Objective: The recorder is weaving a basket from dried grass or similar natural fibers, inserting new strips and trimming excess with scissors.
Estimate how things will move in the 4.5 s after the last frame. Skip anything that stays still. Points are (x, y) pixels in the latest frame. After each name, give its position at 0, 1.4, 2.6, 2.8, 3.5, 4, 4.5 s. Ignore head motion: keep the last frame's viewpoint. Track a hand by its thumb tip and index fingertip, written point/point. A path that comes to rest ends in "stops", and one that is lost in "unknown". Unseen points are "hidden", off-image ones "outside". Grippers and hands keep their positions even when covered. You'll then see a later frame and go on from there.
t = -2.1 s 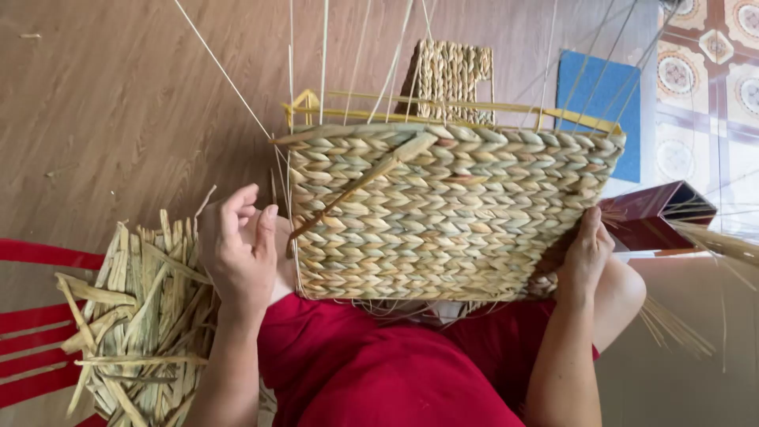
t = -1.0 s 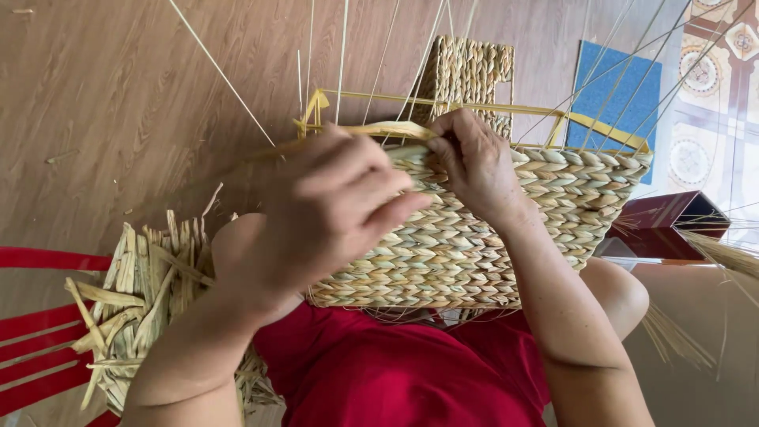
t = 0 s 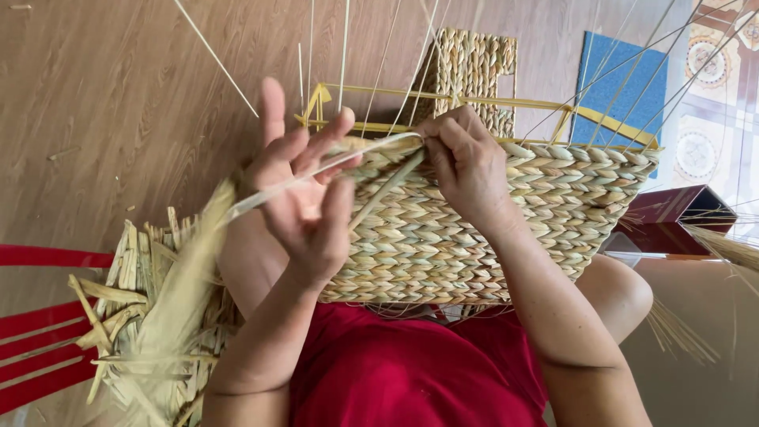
rectangular woven basket with yellow frame: (474, 218) (471, 222) (453, 203) (459, 200) (462, 201) (452, 213) (457, 222)
long tan dried fiber strip: (213, 219) (389, 122) (320, 230) (320, 230) (320, 230) (320, 230) (233, 277)
pale greenish dried fiber strip: hidden hidden hidden hidden (141, 236) (158, 196) (289, 191)
left hand: (346, 172)/(331, 133) (415, 165)/(418, 159) (111, 255)/(111, 253) (144, 259)/(132, 269) (140, 223)/(146, 214) (125, 228)/(115, 192) (401, 162)/(394, 149)
right hand: (431, 142)/(430, 134) (423, 129)/(426, 127) (557, 206)/(551, 205) (553, 206)/(549, 205) (549, 203)/(546, 203) (499, 187)/(493, 176) (432, 166)/(441, 166)

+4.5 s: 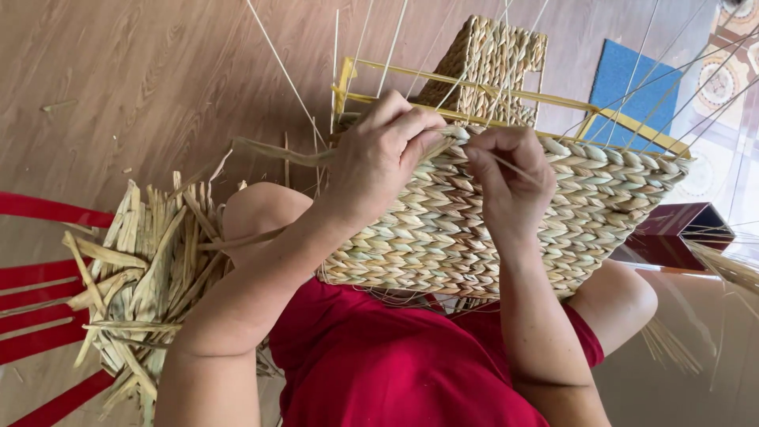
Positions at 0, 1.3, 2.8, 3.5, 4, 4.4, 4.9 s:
long tan dried fiber strip: (255, 240) (399, 132) (283, 151) (242, 167) hidden hidden hidden
pale greenish dried fiber strip: (326, 157) (380, 150) (407, 143) (265, 82) (295, 149) (251, 121) (281, 123)
left hand: (444, 138)/(440, 125) (373, 129)/(377, 126) (391, 151)/(383, 130) (405, 139)/(396, 127) (369, 95)/(400, 91) (380, 130)/(370, 91) (365, 141)/(375, 112)
right hand: (471, 148)/(481, 147) (463, 120)/(463, 122) (433, 111)/(437, 92) (416, 115)/(424, 107) (423, 106)/(430, 102) (401, 126)/(399, 107) (417, 107)/(424, 96)

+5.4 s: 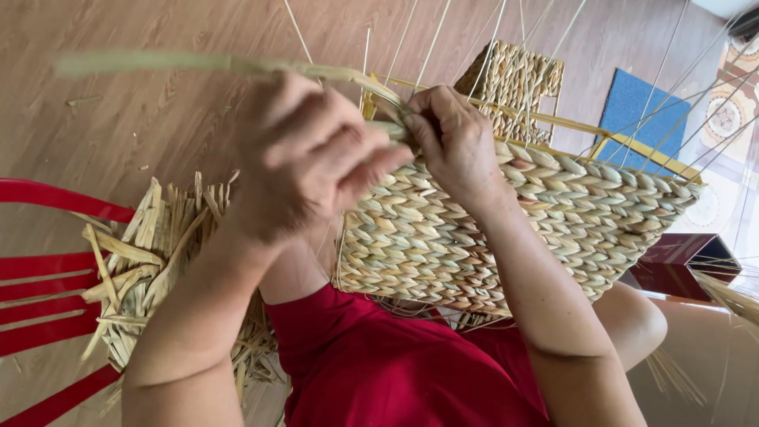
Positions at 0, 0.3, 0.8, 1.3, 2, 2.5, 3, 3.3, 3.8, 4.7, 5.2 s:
pale greenish dried fiber strip: (243, 65) (373, 33) (439, 48) (346, 184) (364, 107) (318, 90) (309, 104) (319, 92) (342, 127) (561, 187) (555, 197)
left hand: (407, 155)/(376, 133) (395, 120)/(379, 121) (416, 101)/(407, 96) (359, 117)/(350, 117) (373, 101)/(344, 95) (381, 105)/(370, 96) (366, 97)/(346, 83) (370, 114)/(382, 105) (392, 114)/(403, 117) (385, 112)/(390, 118) (385, 116)/(389, 109)
right hand: (411, 115)/(421, 114) (422, 114)/(432, 110) (428, 107)/(433, 102) (410, 111)/(425, 108) (392, 116)/(397, 104) (394, 105)/(401, 95) (393, 100)/(405, 88) (394, 123)/(393, 109) (426, 139)/(408, 122) (500, 144)/(491, 146) (540, 205)/(540, 178)

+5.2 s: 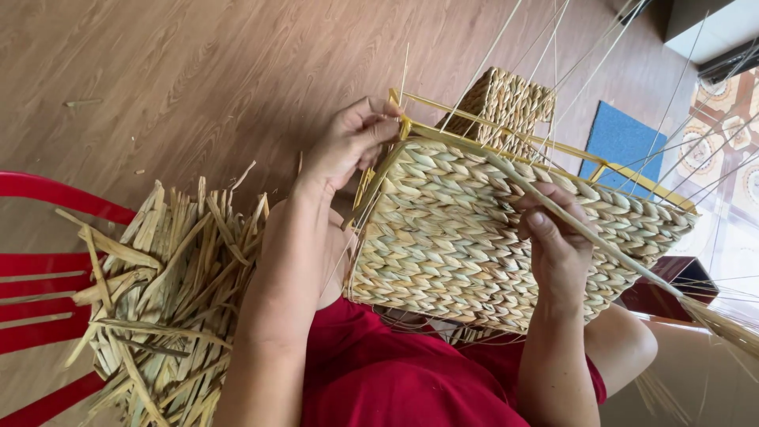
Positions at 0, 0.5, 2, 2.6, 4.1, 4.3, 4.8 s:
rectangular woven basket with yellow frame: (508, 229) (507, 229) (509, 228) (510, 227) (492, 224) stops
pale greenish dried fiber strip: (551, 208) (477, 162) (323, 35) (514, 258) (405, 106) (395, 124) (404, 147)
left hand: (395, 126)/(398, 120) (345, 92)/(349, 98) (358, 78)/(367, 89) (429, 133)/(431, 107) (372, 94)/(387, 94) stops
right hand: (538, 215)/(538, 190) (553, 217)/(553, 198) (527, 213)/(520, 202) (485, 185)/(471, 179) (419, 134)/(443, 132) (411, 141)/(427, 129) (408, 142)/(407, 129)

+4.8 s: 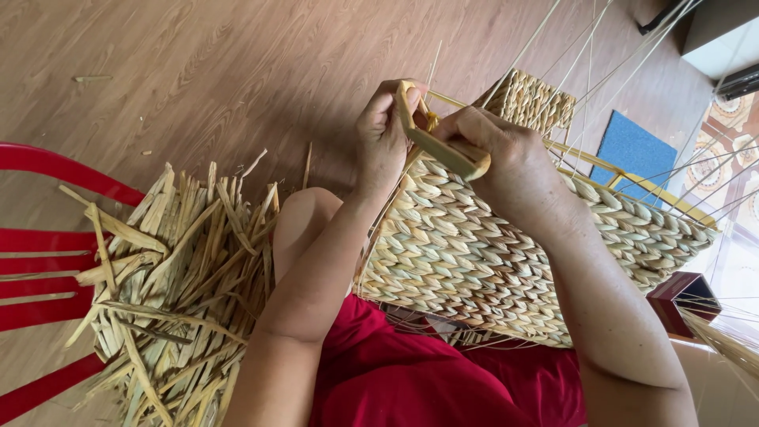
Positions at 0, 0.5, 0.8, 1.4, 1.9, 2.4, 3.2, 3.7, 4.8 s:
pale greenish dried fiber strip: (439, 152) (370, 126) (327, 154) (400, 167) (413, 126) (462, 122) hidden hidden (463, 82)
left hand: (414, 94)/(425, 92) (408, 102)/(424, 96) (408, 102)/(422, 98) (400, 103)/(418, 106) (401, 115)/(411, 110) (409, 124)/(421, 122) (413, 143)/(410, 138) (433, 127)/(445, 127) (437, 109)/(429, 118)
right hand: (445, 148)/(447, 135) (440, 130)/(433, 113) (453, 105)/(444, 96) (476, 108)/(486, 105) (487, 112)/(499, 95) (480, 125)/(472, 115) (470, 150)/(470, 146) (468, 123)/(451, 116) (477, 62)/(486, 51)

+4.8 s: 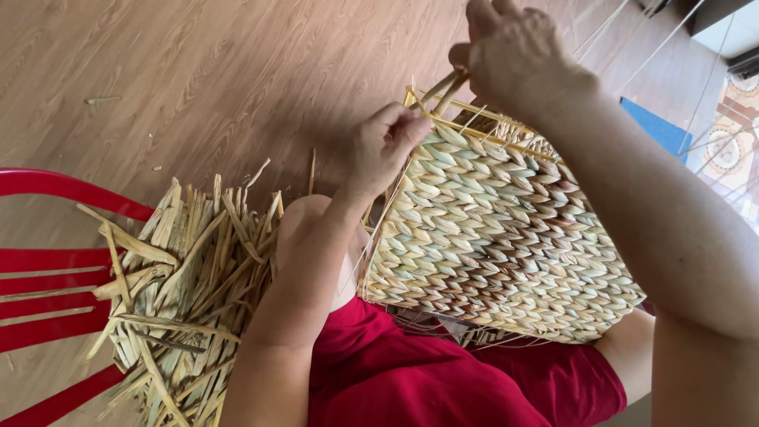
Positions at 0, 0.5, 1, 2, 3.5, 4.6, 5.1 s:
rectangular woven basket with yellow frame: (524, 232) (522, 230) (526, 233) (530, 235) (536, 241) stops
pale greenish dried fiber strip: (448, 90) (464, 78) (461, 60) (430, 79) (456, 190) (436, 167) (424, 166)
left hand: (423, 119)/(418, 127) (430, 133)/(430, 138) (445, 134)/(449, 128) (450, 138)/(434, 121) (466, 148)/(457, 137) (442, 128)/(457, 142) (444, 146)/(452, 151)
right hand: (459, 70)/(468, 59) (498, 49)/(499, 41) (467, 58)/(466, 54) (449, 96)/(449, 87) (495, 197)/(488, 187) (454, 199)/(466, 153) (444, 210)/(463, 159)

